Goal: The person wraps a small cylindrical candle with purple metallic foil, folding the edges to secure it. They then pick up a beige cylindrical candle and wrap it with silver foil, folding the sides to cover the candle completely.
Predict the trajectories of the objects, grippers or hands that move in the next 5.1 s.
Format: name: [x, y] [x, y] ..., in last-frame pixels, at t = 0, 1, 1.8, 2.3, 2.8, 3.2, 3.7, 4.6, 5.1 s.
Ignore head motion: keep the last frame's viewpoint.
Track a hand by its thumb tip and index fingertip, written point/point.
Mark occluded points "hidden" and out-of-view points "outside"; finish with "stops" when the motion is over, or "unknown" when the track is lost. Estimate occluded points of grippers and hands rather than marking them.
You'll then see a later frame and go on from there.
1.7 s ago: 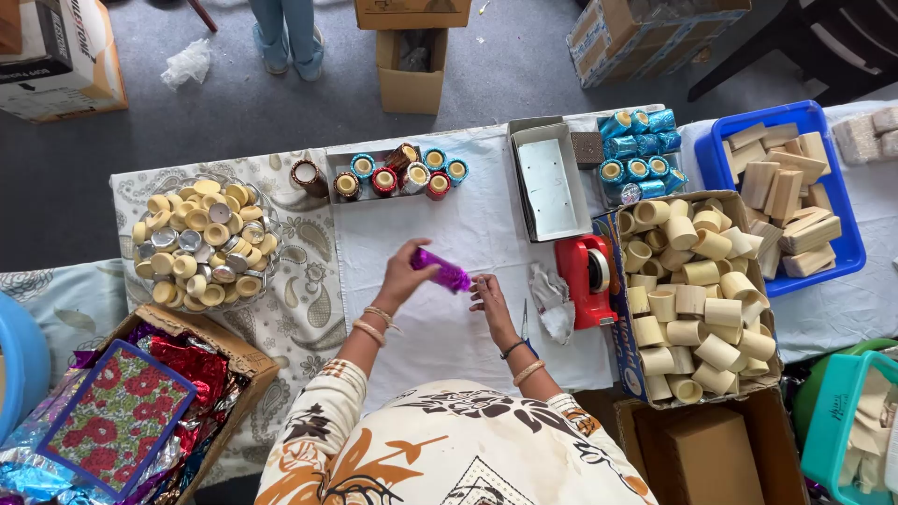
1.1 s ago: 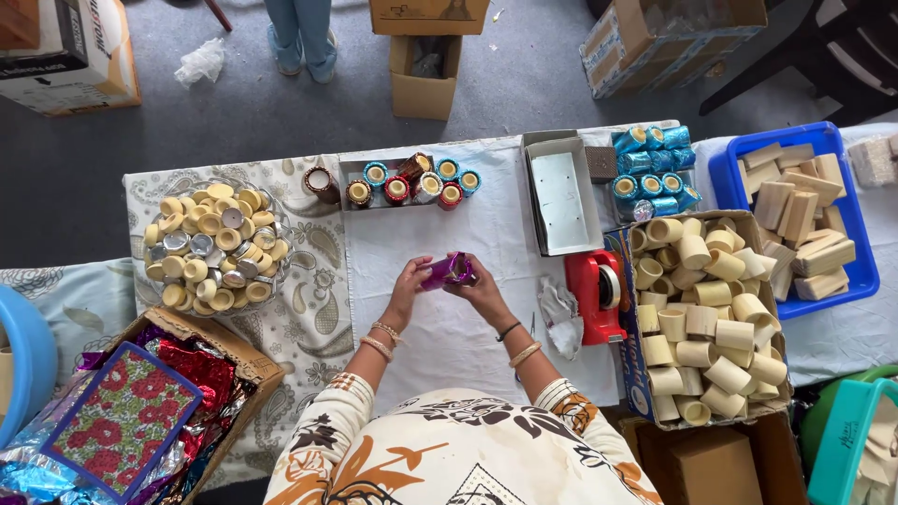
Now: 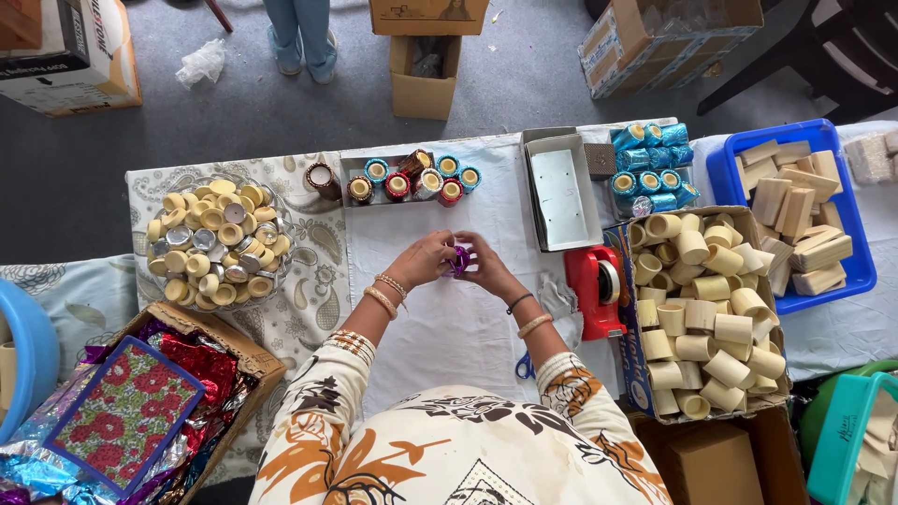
purple foil-wrapped cylindrical candle: [457, 261] [454, 261] [455, 304] [442, 297] stops
left hand: [449, 266]/[454, 261] [451, 257]/[454, 252] [438, 284]/[437, 283] [427, 286]/[436, 274] [428, 286]/[433, 282] [430, 294]/[431, 278] [428, 294]/[438, 273] [434, 288]/[435, 285] [431, 297]/[424, 284]
right hand: [453, 276]/[455, 238] [458, 263]/[460, 252] [449, 277]/[452, 266] [438, 306]/[442, 285] [437, 303]/[444, 284] [443, 299]/[443, 286] [446, 297]/[437, 285] [437, 292]/[440, 289] [436, 292]/[439, 288]

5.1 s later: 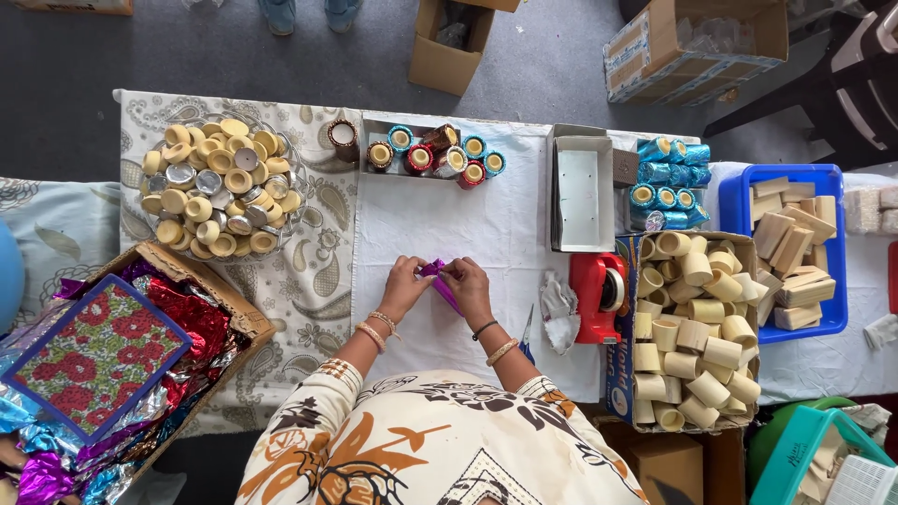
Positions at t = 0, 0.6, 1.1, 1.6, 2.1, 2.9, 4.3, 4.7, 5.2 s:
purple foil-wrapped cylindrical candle: [443, 285] [449, 292] [447, 293] [443, 291] [442, 295] [448, 296] [452, 271] stops
left hand: [433, 278]/[427, 265] [439, 270]/[434, 268] [440, 268]/[434, 267] [438, 270]/[434, 259] [433, 275]/[434, 267] [440, 287]/[433, 273] [445, 286]/[449, 276] stops
right hand: [442, 274]/[446, 271] [450, 275]/[447, 267] [447, 275]/[447, 267] [443, 277]/[449, 264] [440, 279]/[442, 264] [441, 280]/[438, 269] [465, 285]/[460, 277] [454, 280]/[452, 272] [450, 281]/[451, 272]

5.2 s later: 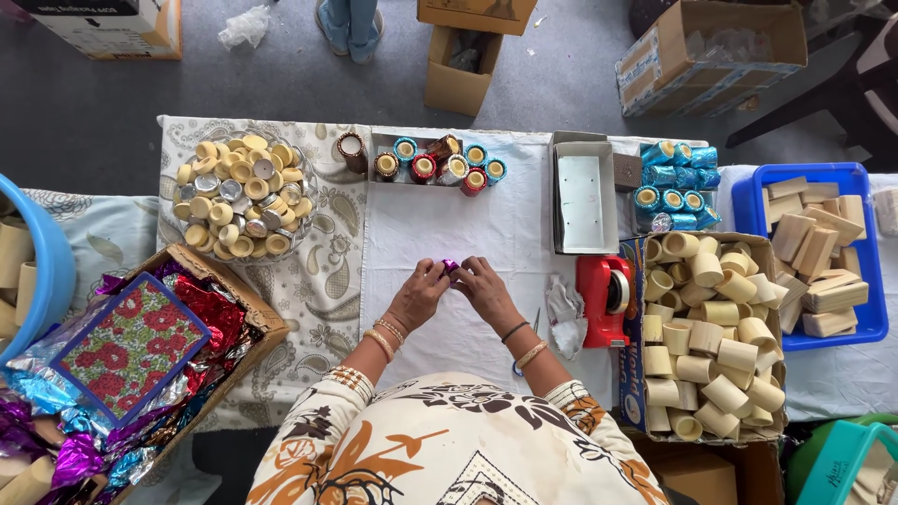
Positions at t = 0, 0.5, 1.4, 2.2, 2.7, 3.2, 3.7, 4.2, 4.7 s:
right hand: [454, 285]/[455, 275] [452, 267]/[450, 261] [453, 275]/[450, 266] [452, 281]/[452, 274] [452, 289]/[452, 275] [449, 291]/[453, 276] [442, 286]/[445, 279] [449, 289]/[450, 276] [454, 290]/[454, 268]

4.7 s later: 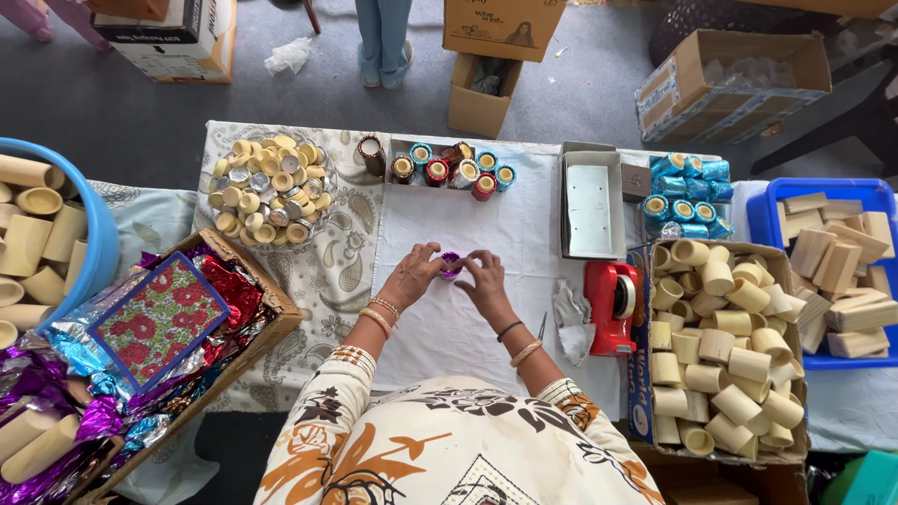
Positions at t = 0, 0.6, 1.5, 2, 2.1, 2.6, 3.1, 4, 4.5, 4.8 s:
right hand: [455, 284]/[455, 263] [457, 279]/[450, 261] [452, 258]/[455, 256] [455, 256]/[454, 248] [454, 254]/[453, 246] [452, 261]/[455, 257] [462, 268]/[462, 259] [446, 282]/[446, 267] [449, 276]/[447, 267] [448, 274]/[448, 264]

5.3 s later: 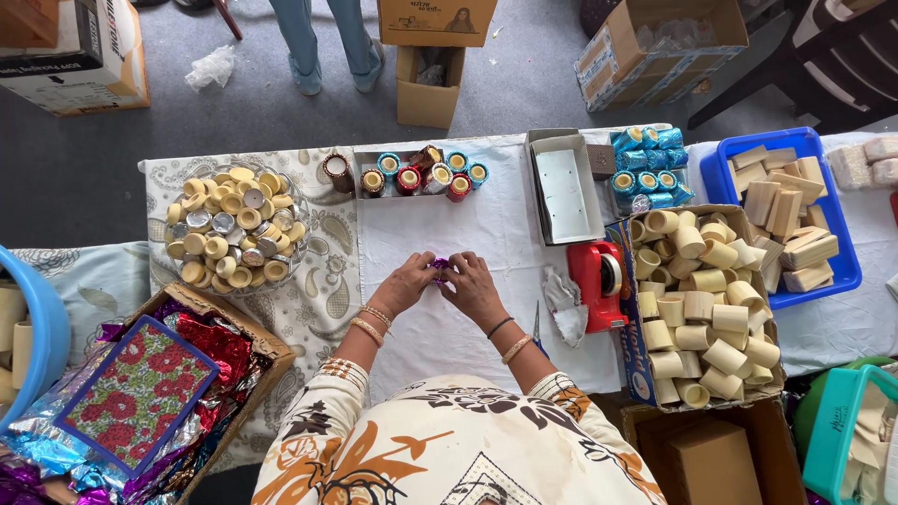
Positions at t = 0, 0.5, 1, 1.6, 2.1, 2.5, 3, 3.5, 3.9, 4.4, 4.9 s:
left hand: [430, 279]/[439, 274] [430, 280]/[434, 276] [431, 278]/[439, 267] [434, 274]/[451, 259] [438, 275]/[445, 265] stops
right hand: [442, 286]/[443, 275] [439, 285]/[443, 276] [441, 277]/[441, 270] [443, 276]/[445, 263] [608, 300]/[615, 298] [591, 295]/[602, 298] [509, 284]/[512, 284] [445, 272]/[449, 279] [444, 274]/[457, 277] [450, 276]/[451, 271] [447, 276]/[453, 280]

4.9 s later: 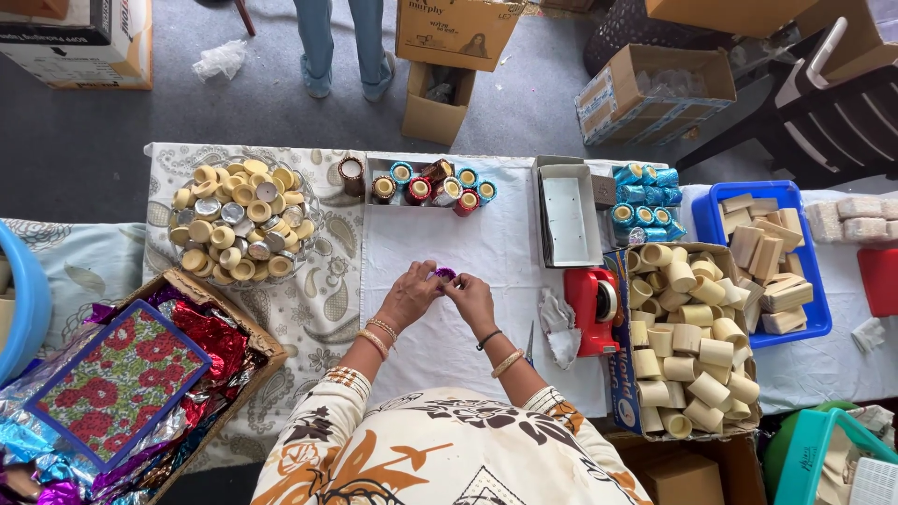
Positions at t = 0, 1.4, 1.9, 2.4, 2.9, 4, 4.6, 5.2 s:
purple foil-wrapped cylindrical candle: [445, 278] [442, 279] [443, 277] [446, 276] [445, 277] [443, 274] [444, 275] [422, 279]
left hand: [443, 291]/[442, 279] [441, 288]/[447, 278] [441, 289]/[446, 276] [440, 289]/[446, 277] [438, 290]/[447, 276] [432, 288]/[439, 276] [449, 294]/[445, 254] [420, 284]/[408, 242]
right hand: [445, 285]/[450, 289] [459, 281]/[461, 282] [447, 284]/[444, 293] [445, 284]/[447, 291] [452, 291]/[463, 299] [443, 287]/[445, 279] [458, 287]/[457, 268] [456, 292]/[455, 276]

